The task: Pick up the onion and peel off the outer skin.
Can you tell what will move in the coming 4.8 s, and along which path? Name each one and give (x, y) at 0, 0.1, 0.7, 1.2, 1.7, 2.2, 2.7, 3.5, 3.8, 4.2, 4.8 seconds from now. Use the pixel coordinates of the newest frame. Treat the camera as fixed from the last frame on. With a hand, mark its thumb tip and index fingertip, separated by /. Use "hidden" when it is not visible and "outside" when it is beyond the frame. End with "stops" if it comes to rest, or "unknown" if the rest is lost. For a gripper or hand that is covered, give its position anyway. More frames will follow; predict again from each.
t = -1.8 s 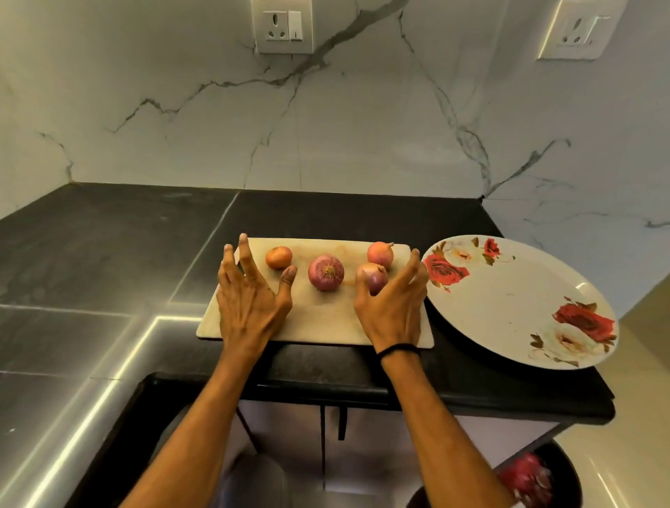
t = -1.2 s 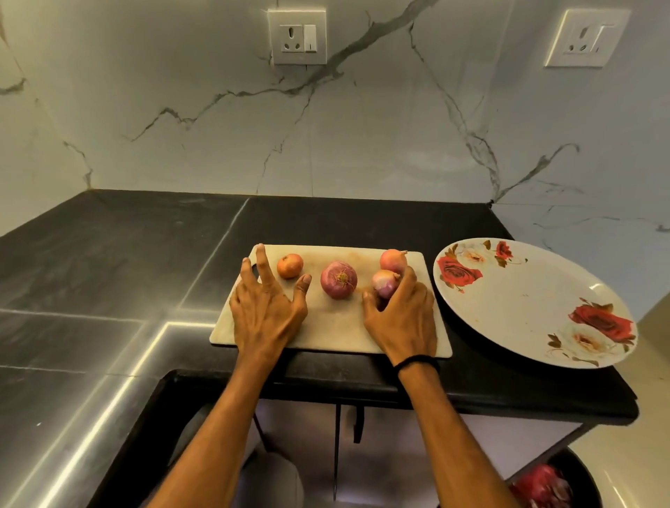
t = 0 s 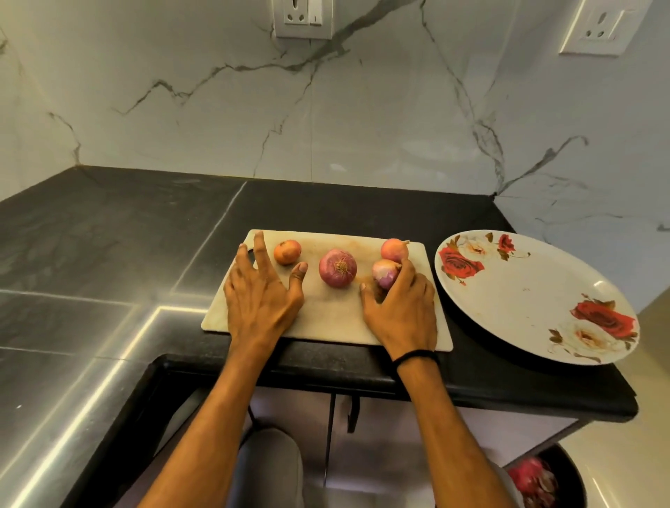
small purple onion: (386, 273) (386, 273) (386, 273) (386, 273) (386, 273) (386, 273) (386, 273) (386, 273) (386, 273) (390, 250) (370, 241)
large red onion: (337, 268) (337, 268) (337, 264) (303, 256) (294, 249) stops
pinkish-orange onion: (394, 250) (394, 250) (394, 250) (371, 241) (330, 266) (304, 273) (295, 270) stops
small orange-brown onion: (287, 251) (287, 251) hidden hidden hidden hidden (264, 248) stops
left hand: (303, 264)/(255, 230) (301, 263)/(255, 231) (352, 263)/(328, 237) (318, 262)/(300, 245) (300, 216)/(291, 233) (295, 246)/(289, 210) (261, 210)/(295, 230) (266, 210)/(291, 226) (316, 222)/(316, 206) (355, 257)/(356, 211) (378, 254)/(357, 219)
right hand: (364, 281)/(408, 256) (364, 281)/(407, 255) (400, 231)/(421, 231) (358, 238)/(376, 242) (317, 270)/(340, 251) (291, 276)/(323, 249) (276, 286)/(300, 262) (329, 264)/(341, 248) (366, 280)/(395, 256) (393, 229)/(385, 241) (397, 231)/(395, 222)

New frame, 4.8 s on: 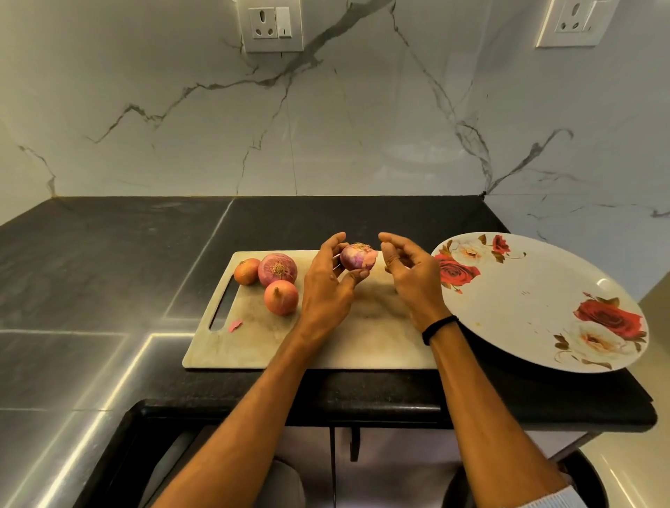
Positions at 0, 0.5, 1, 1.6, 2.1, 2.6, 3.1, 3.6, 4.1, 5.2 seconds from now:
left hand: (368, 270)/(343, 235) (365, 275)/(347, 241) (357, 261)/(341, 235) (340, 249)/(351, 239) (340, 248)/(354, 242) (333, 248)/(350, 246) (334, 247)/(348, 241) (334, 247)/(351, 245) (328, 246)/(346, 243) (339, 248)/(341, 249)
right hand: (386, 244)/(383, 234) (376, 254)/(374, 252) (385, 259)/(382, 245) (354, 271)/(363, 247) (355, 268)/(363, 257) (355, 269)/(365, 261) (347, 276)/(364, 252) (352, 273)/(365, 253) (351, 266)/(361, 250) (362, 261)/(364, 244)

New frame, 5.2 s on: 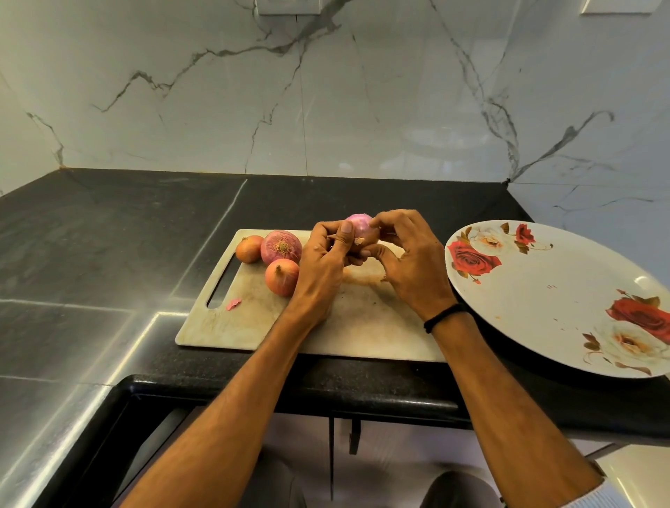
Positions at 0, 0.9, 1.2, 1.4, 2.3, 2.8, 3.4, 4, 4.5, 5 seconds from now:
left hand: (348, 225)/(351, 228) (349, 228)/(349, 230) (352, 229)/(350, 232) (352, 230)/(348, 234) (354, 230)/(363, 221) (351, 229)/(358, 221) (350, 230)/(361, 219) (360, 233)/(363, 218) (362, 237)/(365, 223) (356, 234)/(359, 220)
right hand: (372, 242)/(375, 223) (370, 241)/(373, 234) (371, 241)/(369, 241) (367, 240)/(372, 243) (368, 239)/(372, 234) (383, 231)/(377, 234) (395, 223)/(396, 220) (380, 229)/(381, 211) (393, 223)/(391, 217) (384, 228)/(382, 216)

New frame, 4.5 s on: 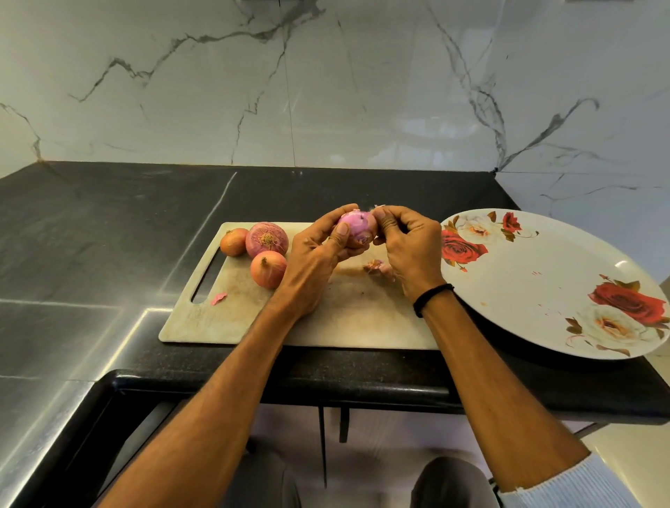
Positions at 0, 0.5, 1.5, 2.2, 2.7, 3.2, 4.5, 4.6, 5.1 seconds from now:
small purple onion: (358, 227) (353, 225) (347, 222) (351, 219) (349, 220) (340, 220) (347, 220) stops
left hand: (349, 226)/(352, 212) (342, 223)/(346, 209) (327, 217)/(339, 212) (338, 215)/(337, 214) (337, 214)/(335, 218) (327, 215)/(334, 206) (332, 214)/(335, 205) stops
right hand: (380, 211)/(378, 206) (371, 217)/(369, 205) (395, 225)/(392, 208) (358, 239)/(365, 202) (362, 231)/(368, 218) (375, 233)/(380, 209) (344, 238)/(354, 209) (344, 237)/(355, 210) (347, 234)/(362, 216)

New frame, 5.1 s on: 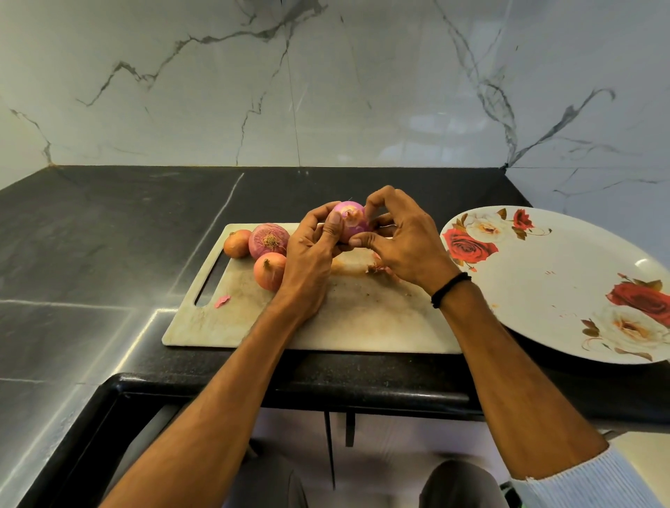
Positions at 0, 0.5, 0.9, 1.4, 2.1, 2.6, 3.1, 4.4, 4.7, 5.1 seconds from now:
right hand: (350, 234)/(366, 215) (368, 215)/(364, 211) (366, 218)/(362, 211) (362, 213)/(365, 211) (362, 213)/(362, 206) (353, 218)/(358, 220) (361, 221)/(361, 224) (359, 223)/(364, 214) (362, 217)/(367, 212) (368, 214)/(366, 212)

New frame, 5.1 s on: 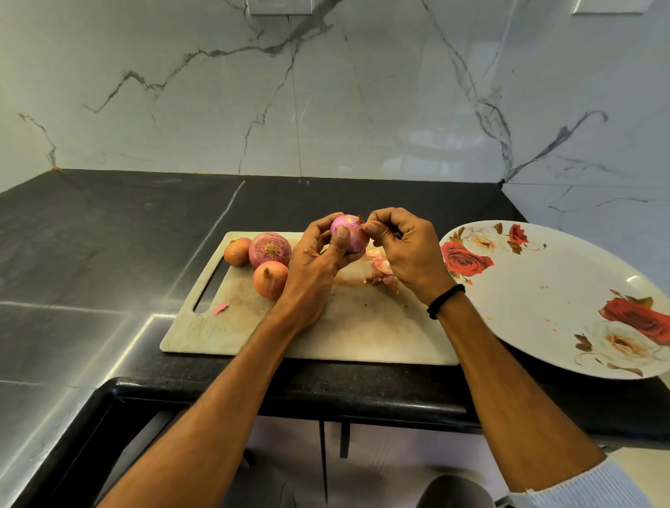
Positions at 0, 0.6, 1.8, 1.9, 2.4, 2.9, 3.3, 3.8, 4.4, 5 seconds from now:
left hand: (346, 230)/(342, 218) (328, 226)/(342, 227) (337, 234)/(338, 224) (338, 233)/(337, 223) (342, 232)/(336, 223) (335, 228)/(341, 217) (340, 228)/(351, 222) (338, 227)/(349, 224) (341, 226)/(336, 226) (334, 225)/(345, 222)
right hand: (368, 225)/(365, 223) (380, 234)/(367, 239) (353, 244)/(365, 220) (352, 247)/(365, 221) (375, 227)/(375, 226) (363, 245)/(369, 214) (355, 242)/(365, 213) (360, 236)/(369, 230) (370, 238)/(373, 239) (352, 254)/(358, 203)

